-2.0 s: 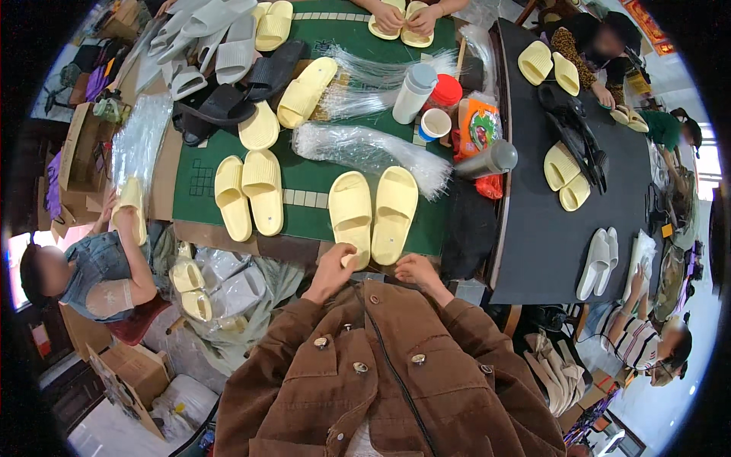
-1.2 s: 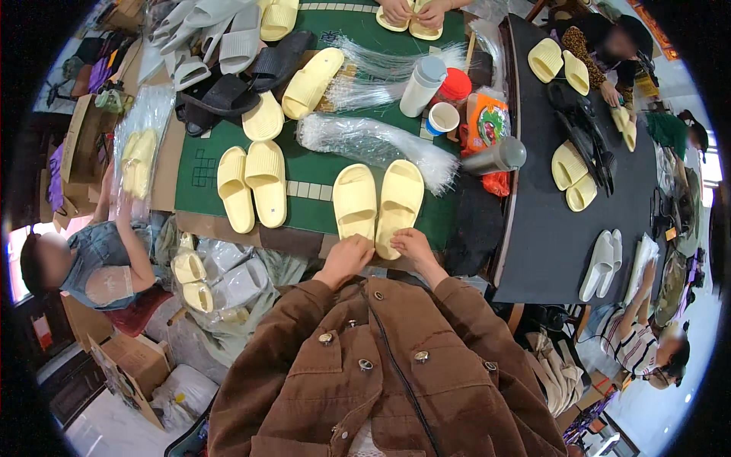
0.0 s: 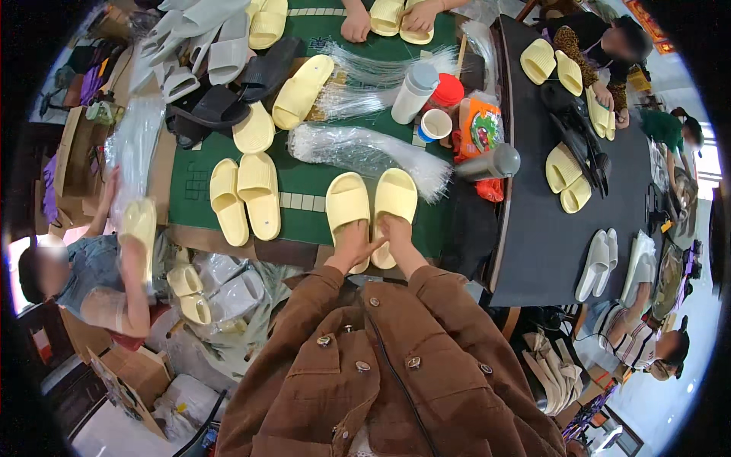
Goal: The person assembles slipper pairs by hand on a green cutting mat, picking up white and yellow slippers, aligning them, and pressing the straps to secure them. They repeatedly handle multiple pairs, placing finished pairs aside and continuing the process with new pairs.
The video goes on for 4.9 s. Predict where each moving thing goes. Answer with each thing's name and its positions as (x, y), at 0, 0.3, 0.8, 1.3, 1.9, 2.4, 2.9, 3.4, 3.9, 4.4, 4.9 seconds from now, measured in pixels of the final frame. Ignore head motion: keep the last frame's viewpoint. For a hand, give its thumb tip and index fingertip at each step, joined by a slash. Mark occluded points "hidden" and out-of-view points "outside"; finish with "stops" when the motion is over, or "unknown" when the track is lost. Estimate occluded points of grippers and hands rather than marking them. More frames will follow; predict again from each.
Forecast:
yellow slipper: (394, 213) (396, 211) (389, 211) (386, 238) stops
clear plastic tie: (372, 238) (376, 233) (380, 227) (375, 197) (364, 192) (362, 194) (366, 192) (356, 192) (369, 204) (378, 205) (378, 205)
left hand: (382, 237)/(365, 224) (380, 223)/(366, 224) (372, 217)/(367, 223) (372, 238)/(365, 242) (370, 242)/(362, 245) (372, 243)/(364, 245) (361, 242)/(359, 238) (363, 243)/(361, 240) (363, 207)/(365, 194) (373, 208)/(373, 205) (375, 210)/(375, 208)
right hand: (384, 214)/(381, 214) (380, 216)/(375, 216) (395, 222)/(388, 222) (380, 194)/(388, 180) (372, 189)/(368, 189) (364, 187)/(368, 190) (370, 190)/(373, 191) (358, 186)/(359, 191) (373, 199)/(371, 204) (389, 202)/(386, 197) (387, 206)/(383, 200)

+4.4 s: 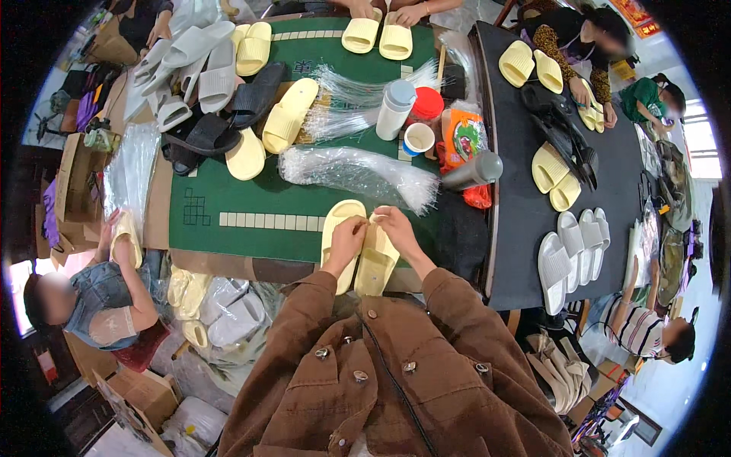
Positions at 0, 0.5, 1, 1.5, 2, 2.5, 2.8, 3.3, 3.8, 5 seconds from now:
yellow slipper: (340, 240) (342, 240) (344, 240) (348, 242) (355, 241) (357, 241) (357, 241) (354, 242) (340, 247) (196, 235)
yellow slipper: (380, 251) (381, 251) (381, 251) (386, 253) (387, 253) (388, 252) (389, 252) (389, 251) (380, 250) (225, 238)
light grey slipper: (553, 271) (553, 271) (553, 271) (553, 271) (553, 271) (546, 255) (544, 254) (498, 267) (499, 268) (458, 268)
light grey slipper: (571, 248) (571, 248) (571, 248) (571, 248) (571, 248) (572, 247) (570, 248) (532, 269) (531, 262) (490, 240)
clear plastic tie: (370, 221) (370, 221) (371, 219) (399, 215) hidden hidden hidden hidden hidden hidden
left hand: (365, 224)/(365, 221) (368, 226)/(368, 224) (368, 223)/(369, 220) (371, 241)/(375, 214) (377, 253)/(386, 233) (376, 253)/(385, 233) (377, 254)/(386, 233) (379, 257)/(387, 235) (367, 280)/(368, 257) (237, 249)/(219, 237)
right hand: (380, 217)/(378, 213) (379, 221)/(374, 216) (377, 222)/(373, 213) (430, 213)/(423, 212) (558, 298)/(558, 294) (556, 262)/(570, 253) (556, 259)/(562, 258) (512, 278)/(520, 276) (514, 274)/(525, 271) (483, 273)/(490, 260)

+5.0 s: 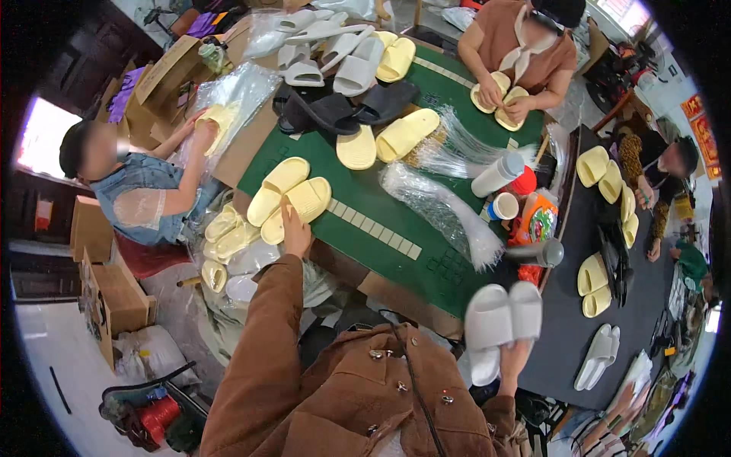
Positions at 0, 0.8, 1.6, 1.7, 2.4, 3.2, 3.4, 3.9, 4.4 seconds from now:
yellow slipper: (276, 190) (337, 193) stops
light grey slipper: (488, 329) (396, 247) (400, 251) (399, 251) (402, 253) stops
light grey slipper: (524, 315) (438, 263) (437, 273) stops
clear plastic tie: hidden hidden hidden hidden (484, 264) (482, 258) (477, 265) (429, 281) (412, 300)
left hand: (304, 223)/(292, 204) (387, 264)/(383, 240) (391, 273)/(390, 242) (391, 273)/(390, 242) (393, 278)/(393, 246) (393, 279)/(393, 247) (393, 274)/(394, 252) (399, 261)/(408, 263) (382, 288)/(385, 291)
right hand: (505, 342)/(515, 333) (430, 283)/(433, 270) (473, 270)/(469, 260) (477, 264)/(474, 254) (482, 264)/(485, 260) (483, 258)/(486, 255) (487, 269)/(486, 266) (451, 293)/(443, 294) (442, 303)/(441, 294)

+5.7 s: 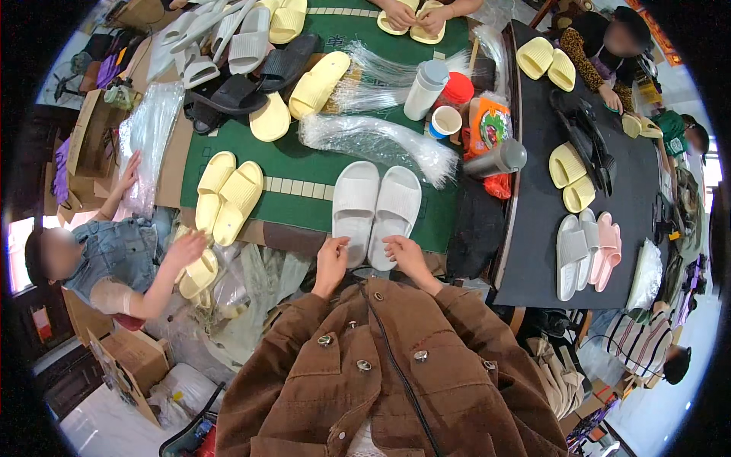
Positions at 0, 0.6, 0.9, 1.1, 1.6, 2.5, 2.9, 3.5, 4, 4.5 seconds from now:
light grey slipper: (395, 215) (396, 211) (397, 211) (394, 213) (396, 229) (394, 231) (391, 232) (397, 234) (393, 230) (395, 228)
clear plastic tie: (368, 246) (375, 229) (377, 226) (387, 219) (381, 195) (384, 201) (384, 195) (379, 186) (383, 203) (391, 199)
left hand: (344, 249)/(347, 238) (380, 229)/(363, 210) (380, 218)/(367, 213) (379, 215)/(368, 214) (381, 232)/(370, 211) (373, 234)/(364, 218) (371, 239)/(363, 228) (377, 237)/(370, 234) (359, 230)/(357, 220) (390, 205)/(388, 202)
right hand: (390, 244)/(383, 240) (379, 225)/(385, 213) (381, 227)/(385, 216) (402, 220)/(399, 217) (381, 193)/(389, 197) (389, 204)/(388, 205) (390, 193)/(391, 192) (387, 175)/(387, 176) (396, 190)/(397, 190) (397, 197)/(396, 197)

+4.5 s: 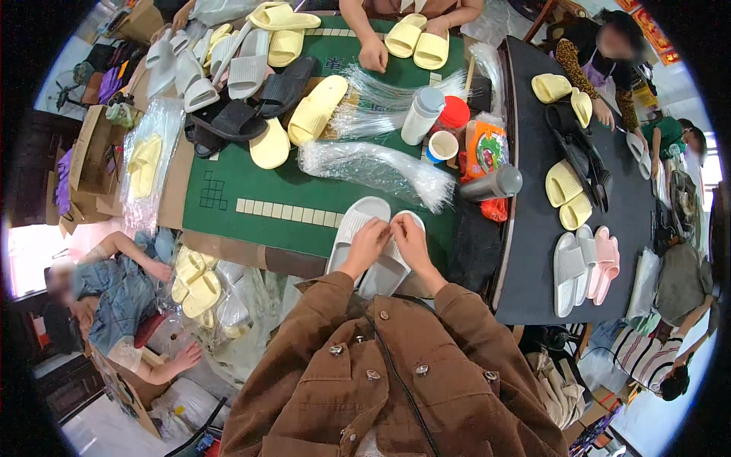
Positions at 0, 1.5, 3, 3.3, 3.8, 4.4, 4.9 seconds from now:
light grey slipper: (569, 272) (569, 272) (569, 272) (569, 272) (569, 272) (561, 266) (528, 288)
light grey slipper: (587, 259) (587, 259) (587, 259) (587, 259) (587, 259) (580, 250) (556, 267)
clear plastic tie: (389, 225) (403, 228) (410, 219) (440, 233) hidden hidden hidden
left hand: (388, 231)/(387, 228) (397, 232)/(402, 225) (412, 235)/(417, 213) (400, 255)/(413, 232) (382, 273)/(406, 251) (368, 270)/(376, 258) (376, 277)/(382, 256)
right hand: (395, 224)/(395, 224) (395, 231)/(391, 222) (404, 212)/(392, 206) (477, 236)/(460, 237) (567, 294)/(568, 288) (580, 281)/(586, 273) (545, 288)/(549, 284)

